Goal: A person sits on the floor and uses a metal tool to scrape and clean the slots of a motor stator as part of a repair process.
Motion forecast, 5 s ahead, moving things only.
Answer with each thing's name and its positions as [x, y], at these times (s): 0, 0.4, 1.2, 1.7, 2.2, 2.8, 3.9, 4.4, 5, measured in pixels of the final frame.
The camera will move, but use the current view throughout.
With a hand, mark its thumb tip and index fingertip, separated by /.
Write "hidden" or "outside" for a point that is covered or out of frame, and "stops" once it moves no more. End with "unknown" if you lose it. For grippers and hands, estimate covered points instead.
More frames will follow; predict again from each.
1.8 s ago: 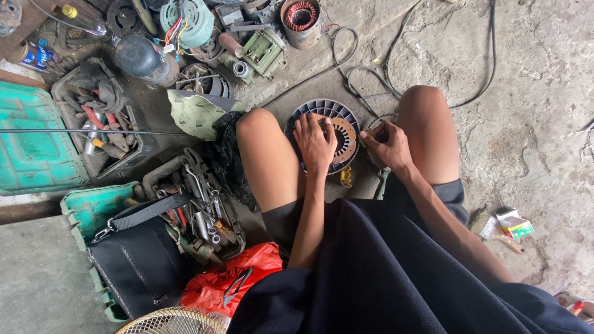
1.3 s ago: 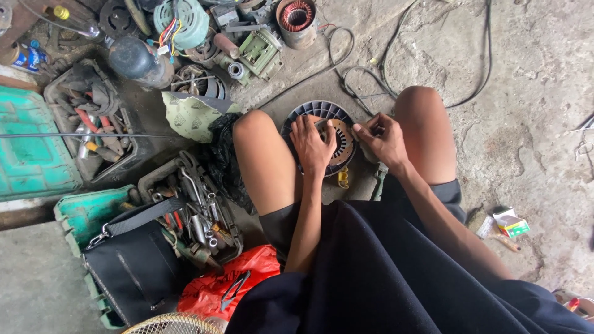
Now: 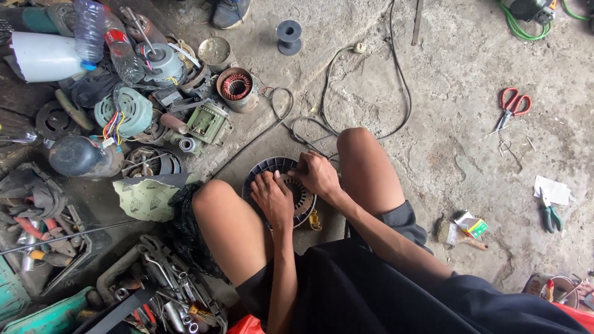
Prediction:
small piece of sandpaper: [293, 173] [293, 172] [292, 172] [299, 180] [301, 180] [294, 169] [305, 184] [297, 173] [308, 185]
right hand: [291, 174]/[302, 168] [292, 175]/[301, 171] [291, 173]/[302, 169] [296, 178]/[307, 175] [300, 182]/[312, 177] [292, 171]/[305, 166] [301, 183]/[316, 179] [295, 177]/[308, 173] [302, 185]/[318, 181]

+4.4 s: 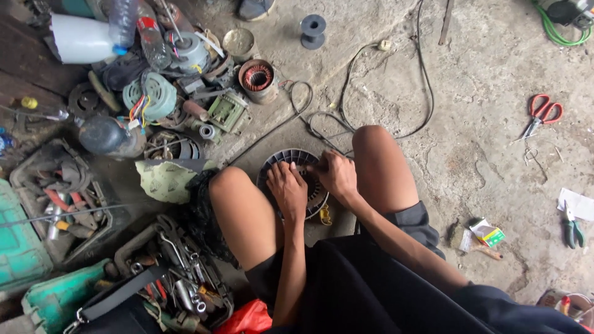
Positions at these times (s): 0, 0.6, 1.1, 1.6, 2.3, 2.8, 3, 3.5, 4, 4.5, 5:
small piece of sandpaper: [313, 168] [323, 181] [321, 182] [309, 169] [297, 165] [306, 165] [343, 178] [347, 191] [319, 172] [329, 186] [321, 181]
right hand: [310, 173]/[324, 169] [317, 181]/[333, 177] [316, 183]/[332, 181] [304, 170]/[319, 166] [296, 166]/[308, 163] [302, 166]/[316, 162] [329, 168]/[343, 169] [332, 179]/[344, 178] [314, 174]/[325, 171] [323, 186]/[334, 182] [318, 184]/[329, 180]

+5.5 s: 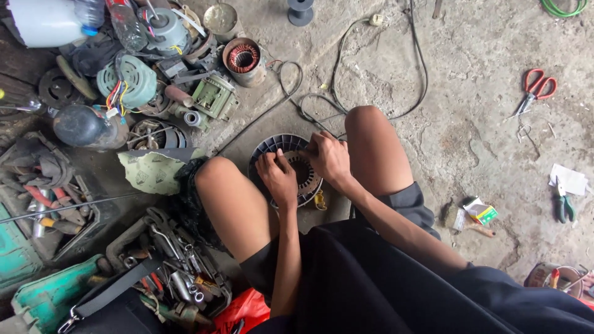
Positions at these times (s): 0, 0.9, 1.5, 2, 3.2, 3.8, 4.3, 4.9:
small piece of sandpaper: [305, 153] [316, 164] [311, 152] [319, 171] [308, 155] [303, 150] [313, 158] [336, 160]
right hand: [303, 157]/[314, 151] [308, 163]/[320, 159] [306, 154]/[319, 153] [308, 167]/[323, 165] [301, 157]/[314, 154] [299, 155]/[310, 152] [307, 157]/[319, 155] [321, 141]/[326, 147]

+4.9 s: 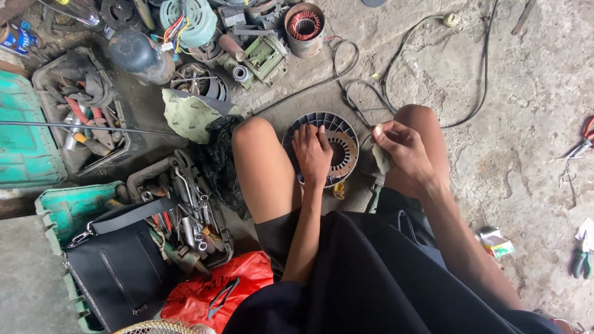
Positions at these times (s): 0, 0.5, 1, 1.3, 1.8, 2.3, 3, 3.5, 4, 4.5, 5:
small piece of sandpaper: [381, 155] [364, 161] [361, 163] [354, 148] [356, 155] [346, 141] [345, 142] [357, 141] [374, 166] [366, 156] [342, 140]
left hand: [322, 127]/[321, 138] [322, 126]/[321, 136] [322, 127]/[321, 137] [323, 127]/[321, 137] [323, 126]/[322, 137] [322, 126]/[321, 137] [322, 127]/[320, 139] [327, 127]/[324, 136] [371, 158]/[365, 161] [320, 129]/[325, 122] [327, 129]/[326, 134]
right hand: [372, 132]/[373, 139] [359, 154]/[366, 150] [353, 154]/[364, 151] [347, 141]/[360, 140] [347, 142]/[362, 141] [343, 137]/[354, 133] [349, 148]/[346, 143] [361, 147]/[359, 139] [377, 142]/[372, 169] [356, 143]/[365, 140] [344, 141]/[356, 140]

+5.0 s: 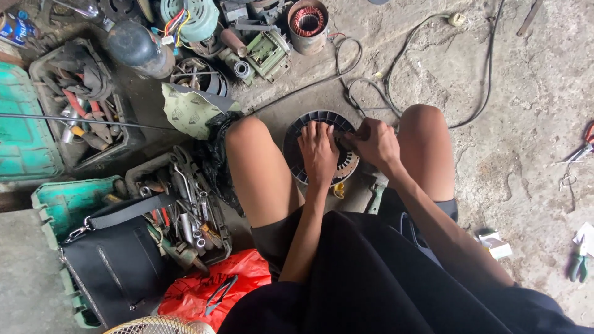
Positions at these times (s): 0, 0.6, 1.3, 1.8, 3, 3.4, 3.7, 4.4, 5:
small piece of sandpaper: [345, 139] [345, 141] [345, 143] [356, 153] [346, 146] [344, 140] [352, 146] [352, 148] [357, 152]
left hand: [332, 128]/[330, 133] [331, 129]/[328, 135] [332, 132]/[331, 141] [333, 132]/[332, 141] [331, 130]/[331, 139] [332, 132]/[331, 137] [330, 130]/[330, 137] [339, 129]/[330, 135] [343, 132]/[333, 136]
right hand: [348, 140]/[359, 139] [348, 141]/[359, 141] [346, 141]/[355, 142] [356, 151]/[365, 152] [350, 147]/[358, 145] [349, 142]/[356, 141] [350, 144]/[359, 143] [352, 145]/[362, 145] [353, 154]/[365, 155]

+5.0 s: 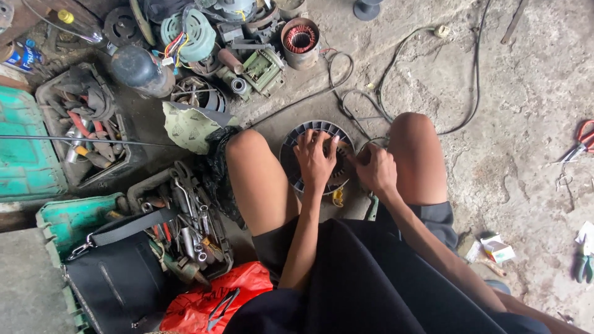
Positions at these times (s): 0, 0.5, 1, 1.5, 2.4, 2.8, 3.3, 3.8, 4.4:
small piece of sandpaper: [352, 159] [351, 157] [349, 153] [349, 169] [349, 157] [377, 174] [354, 164] [348, 153] [356, 170]
right hand: [348, 160]/[360, 162] [347, 158]/[359, 161] [348, 155]/[360, 159] [347, 164]/[359, 168] [352, 154]/[361, 157] [365, 157]/[377, 161] [353, 163]/[364, 163] [350, 153]/[360, 154] [353, 167]/[365, 169]

